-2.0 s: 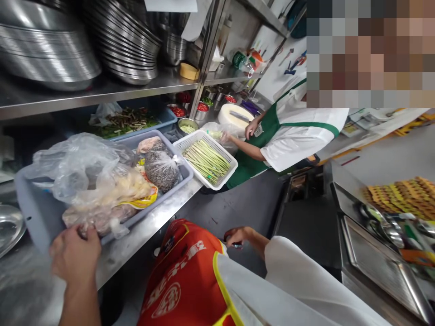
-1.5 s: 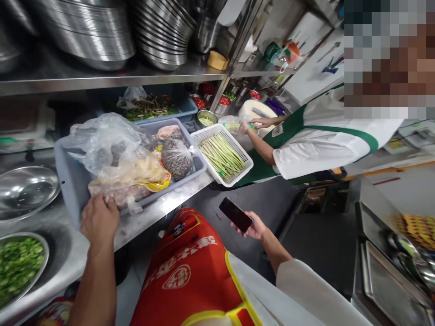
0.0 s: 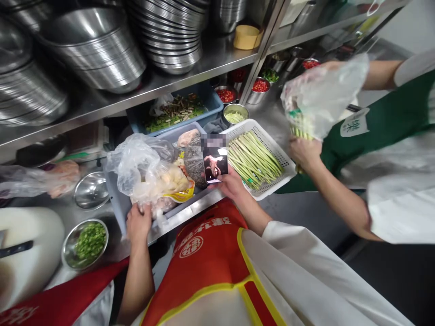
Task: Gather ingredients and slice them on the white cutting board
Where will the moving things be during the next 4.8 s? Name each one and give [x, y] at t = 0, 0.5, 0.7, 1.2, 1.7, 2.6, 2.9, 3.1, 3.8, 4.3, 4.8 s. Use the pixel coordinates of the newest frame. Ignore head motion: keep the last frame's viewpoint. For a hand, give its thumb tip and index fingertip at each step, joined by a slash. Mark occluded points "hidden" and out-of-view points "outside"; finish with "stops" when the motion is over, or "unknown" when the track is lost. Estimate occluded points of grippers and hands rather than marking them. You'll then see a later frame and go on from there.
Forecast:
black smartphone: [215, 160] [203, 145] [201, 142] [198, 139] [196, 140] [196, 138] [196, 137] [195, 136] [196, 135] [189, 147] [186, 172]
left hand: [147, 203]/[136, 204] [143, 203]/[136, 205] [143, 203]/[135, 206] [143, 204]/[135, 206] [142, 205]/[135, 206] [141, 206]/[135, 206] [142, 205]/[136, 206] [140, 206]/[136, 206] [139, 209]/[138, 212] [140, 213]/[142, 216] [141, 215]/[143, 217]
right hand: [216, 180]/[213, 162] [208, 163]/[201, 143] [206, 161]/[198, 142] [203, 155]/[196, 140] [201, 159]/[194, 141] [200, 155]/[195, 141] [200, 155]/[194, 139] [200, 156]/[194, 138] [199, 152]/[194, 137] [191, 158]/[185, 139] [187, 180]/[180, 161]

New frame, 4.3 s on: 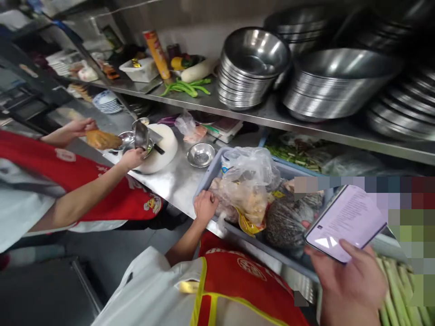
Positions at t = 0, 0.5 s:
black smartphone: [348, 223] [318, 240]
right hand: [342, 236]/[348, 209] [316, 250]/[317, 220]

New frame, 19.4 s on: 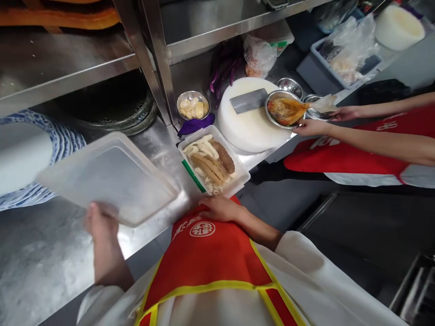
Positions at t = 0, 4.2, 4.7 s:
translucent plastic lid: [109, 178] [165, 180] [165, 180]
shallow steel bowl: hidden [314, 91] [329, 76]
right hand: [200, 215]/[199, 211] [332, 92]/[336, 89] [348, 73]/[352, 72]

